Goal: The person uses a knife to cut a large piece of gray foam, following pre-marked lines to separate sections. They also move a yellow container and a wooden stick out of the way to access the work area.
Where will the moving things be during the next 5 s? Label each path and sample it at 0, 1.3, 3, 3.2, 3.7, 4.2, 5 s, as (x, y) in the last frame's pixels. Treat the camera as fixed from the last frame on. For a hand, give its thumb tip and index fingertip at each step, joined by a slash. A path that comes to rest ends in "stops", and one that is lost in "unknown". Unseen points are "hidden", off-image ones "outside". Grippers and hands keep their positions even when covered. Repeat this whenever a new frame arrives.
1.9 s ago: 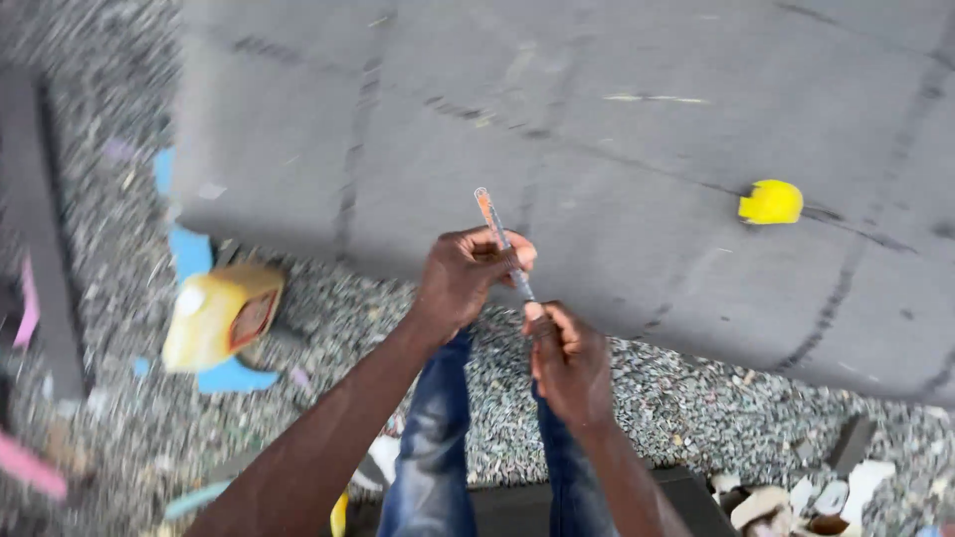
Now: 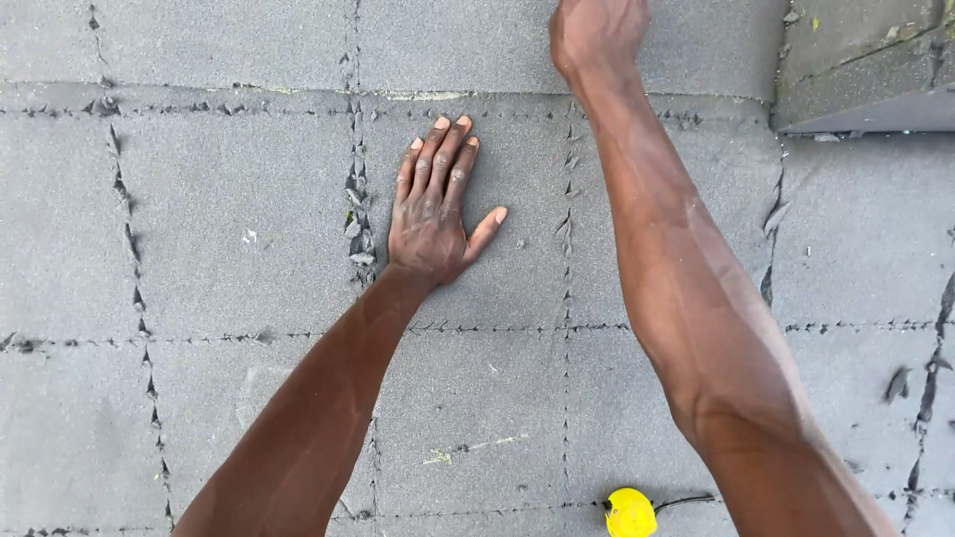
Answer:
hacksaw blade with orange tips: hidden hidden (582, 275) (581, 231) (575, 271) (580, 332) (574, 405)
left hand: (507, 209)/(475, 136) (508, 204)/(475, 130) (526, 208)/(529, 164) (540, 242)/(537, 208) (563, 318)/(566, 267) (559, 314)/(563, 268) (552, 462)/(551, 419)

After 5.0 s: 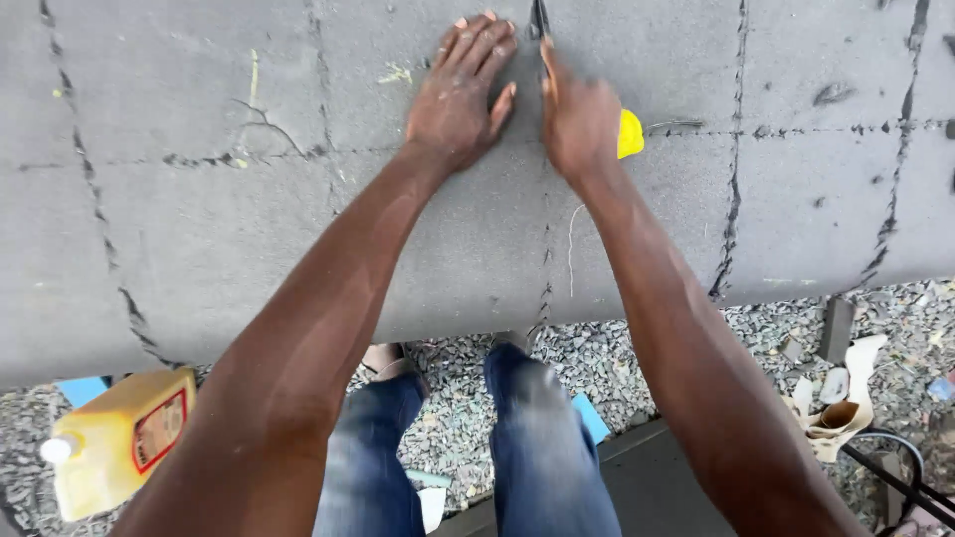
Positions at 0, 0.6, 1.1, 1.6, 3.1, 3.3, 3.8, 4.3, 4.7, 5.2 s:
hacksaw blade with orange tips: (542, 30) (549, 110) (546, 113) (543, 113) (558, 277) (553, 273) (545, 332) (537, 317) (532, 330) (559, 409)
left hand: (520, 90)/(516, 37) (522, 100)/(535, 57) (517, 103)/(527, 69) (513, 110)/(507, 98) (534, 258)/(539, 227) (535, 257)/(539, 230) (512, 317)/(546, 290) (511, 327)/(524, 297) (517, 325)/(520, 303) (548, 319)/(584, 265)
right hand: (550, 90)/(548, 47) (562, 173)/(564, 134) (553, 175)/(554, 133) (550, 159)/(552, 120) (553, 305)/(562, 297) (554, 310)/(565, 293) (544, 382)/(562, 367) (534, 354)/(540, 345) (526, 397)/(539, 362) (543, 469)/(545, 461)

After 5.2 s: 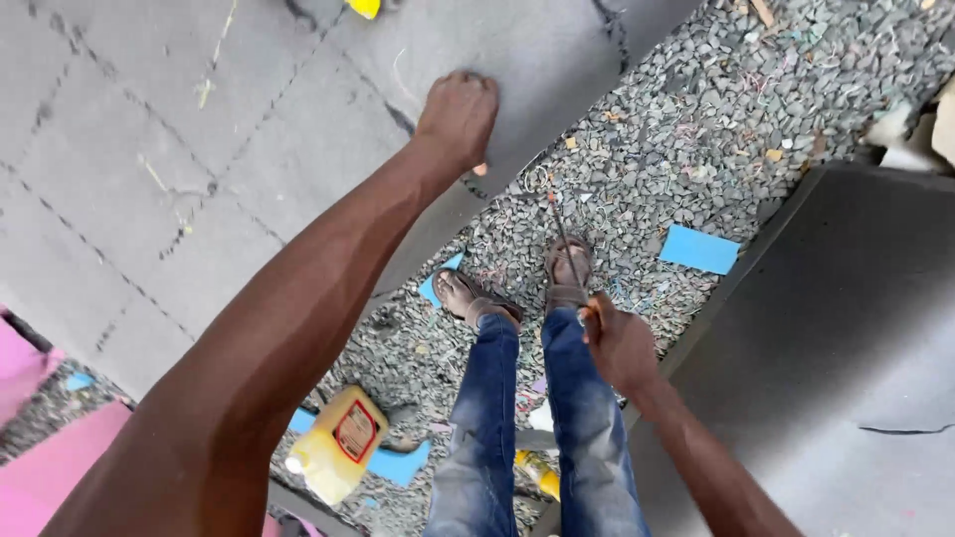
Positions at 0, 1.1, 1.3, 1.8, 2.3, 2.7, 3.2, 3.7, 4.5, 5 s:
hacksaw blade with orange tips: (569, 254) (509, 203) (513, 201) (505, 202) (503, 216) (485, 221) (478, 213) (479, 177) outside outside
left hand: (486, 182)/(475, 110) (467, 151)/(444, 124) (449, 118)/(444, 122) (477, 139)/(447, 126) (480, 163)/(455, 132) (479, 124)/(472, 121) (482, 142)/(472, 126) (475, 126)/(489, 118) outside unknown
right hand: (583, 315)/(585, 308) (505, 215)/(507, 201) (506, 208)/(507, 196) (505, 199)/(508, 190) (506, 202)/(504, 192) (493, 216)/(490, 211) (485, 204)/(480, 200) (482, 192)/(491, 200) outside outside

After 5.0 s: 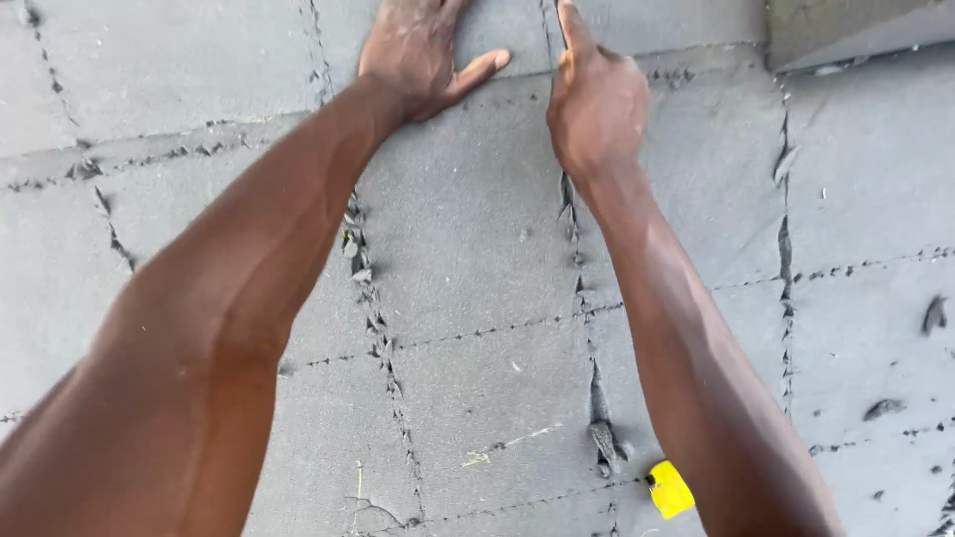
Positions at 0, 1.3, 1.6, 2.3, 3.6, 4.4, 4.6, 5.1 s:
hacksaw blade with orange tips: (561, 12) (590, 309) (603, 404) (606, 457) outside outside (328, 497) (309, 167)
right hand: (568, 61)/(567, 5) (599, 363)/(589, 322) (618, 464)/(606, 422) (619, 502)/(613, 461) outside outside outside (321, 246)/(338, 191)

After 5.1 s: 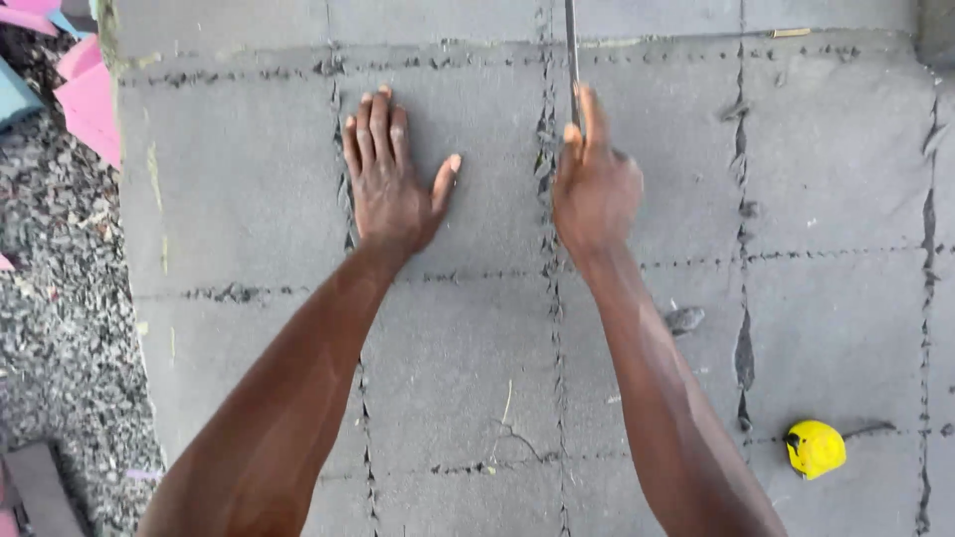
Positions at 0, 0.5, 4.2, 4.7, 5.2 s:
hacksaw blade with orange tips: (573, 63) (681, 220) (671, 264) stops
yellow tape measure: (815, 449) (815, 449) outside (444, 3) (425, 13)
left hand: (454, 158)/(396, 107) (454, 162)/(394, 109) outside outside unknown
right hand: (562, 138)/(579, 94) (648, 282)/(648, 276) outside unknown

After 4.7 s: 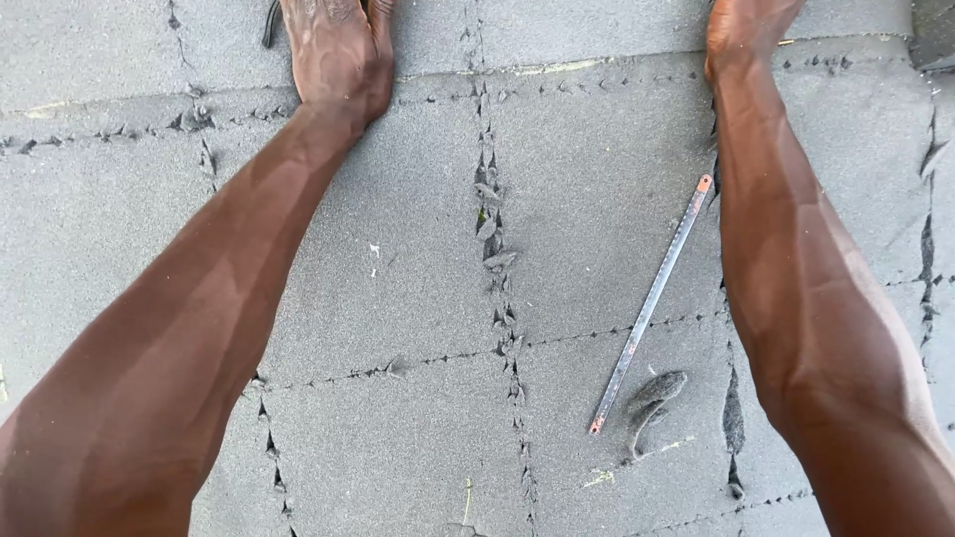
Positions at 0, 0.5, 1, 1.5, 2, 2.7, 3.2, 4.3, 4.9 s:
hacksaw blade with orange tips: (651, 304) (651, 304) (624, 246) outside outside outside outside (493, 160) (494, 220)
yellow tape measure: (343, 30) (316, 46) (286, 64) (286, 64) (286, 64) (286, 64) (286, 64) (286, 64) hidden

